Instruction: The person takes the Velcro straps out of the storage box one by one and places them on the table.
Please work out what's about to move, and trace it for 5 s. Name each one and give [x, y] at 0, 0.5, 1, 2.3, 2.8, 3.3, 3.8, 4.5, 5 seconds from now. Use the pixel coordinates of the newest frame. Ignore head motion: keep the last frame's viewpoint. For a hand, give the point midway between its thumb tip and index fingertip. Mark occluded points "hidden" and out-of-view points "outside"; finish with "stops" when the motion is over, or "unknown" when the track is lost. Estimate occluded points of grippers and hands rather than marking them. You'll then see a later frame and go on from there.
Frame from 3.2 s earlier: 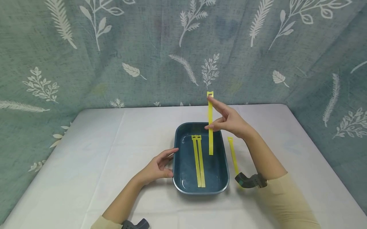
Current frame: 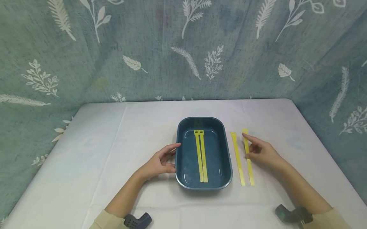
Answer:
yellow Velcro strap: [248, 157] [249, 158] [249, 158] [248, 158] [247, 149] stops
right hand: [236, 145] [236, 146] [236, 149] [237, 150] [233, 142] [224, 133] [212, 122] [192, 120] [185, 130]

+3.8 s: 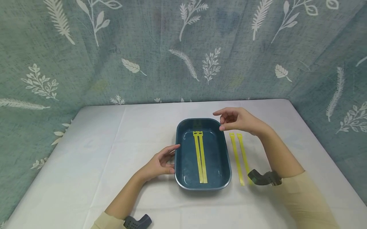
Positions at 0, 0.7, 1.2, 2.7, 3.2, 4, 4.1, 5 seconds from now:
yellow Velcro strap: [198, 156] [198, 156] [198, 156] [191, 158] [190, 158] [187, 152] [189, 151] [192, 143]
right hand: [210, 122] [190, 121] [184, 131] [181, 138] [181, 141] [176, 134] [176, 132] [177, 128]

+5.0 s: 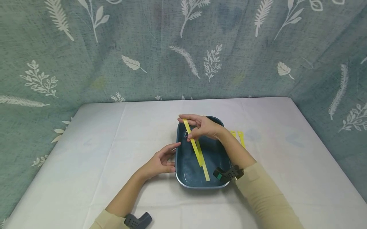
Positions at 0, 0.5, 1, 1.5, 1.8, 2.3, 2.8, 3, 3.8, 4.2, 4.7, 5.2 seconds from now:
yellow Velcro strap: [193, 142] [194, 135] [197, 132] [207, 128] [214, 126] [227, 129] [243, 137] [248, 140] [258, 156] stops
right hand: [177, 127] [182, 120] [185, 116] [195, 111] [201, 109] [214, 112] [231, 119] [236, 123] [245, 140] [243, 142] [242, 145] [243, 148]

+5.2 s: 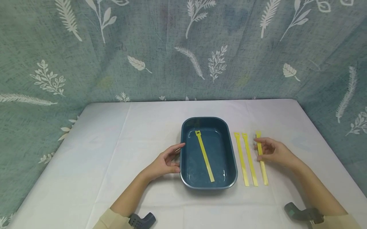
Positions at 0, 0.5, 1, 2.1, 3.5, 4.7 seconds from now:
right hand: [247, 149] [248, 151] [248, 148] [249, 151] [245, 146] [215, 129]

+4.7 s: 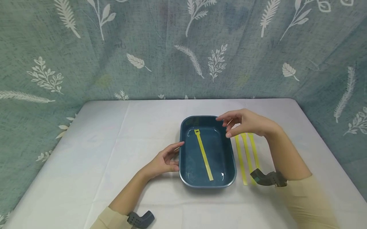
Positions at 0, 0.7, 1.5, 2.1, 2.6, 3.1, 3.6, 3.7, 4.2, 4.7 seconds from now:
yellow Velcro strap: [204, 155] [204, 155] [204, 155] [204, 155] [196, 150] [200, 145] [197, 139] [197, 138] [202, 134] [216, 129]
right hand: [214, 128] [193, 125] [191, 135] [189, 137] [185, 135] [183, 128] [184, 128] [184, 127] [189, 122] [203, 115]

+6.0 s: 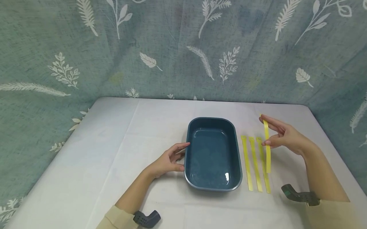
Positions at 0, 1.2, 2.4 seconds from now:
yellow Velcro strap: [268, 143] [274, 166] [275, 167]
right hand: [255, 129] [261, 149] [262, 156]

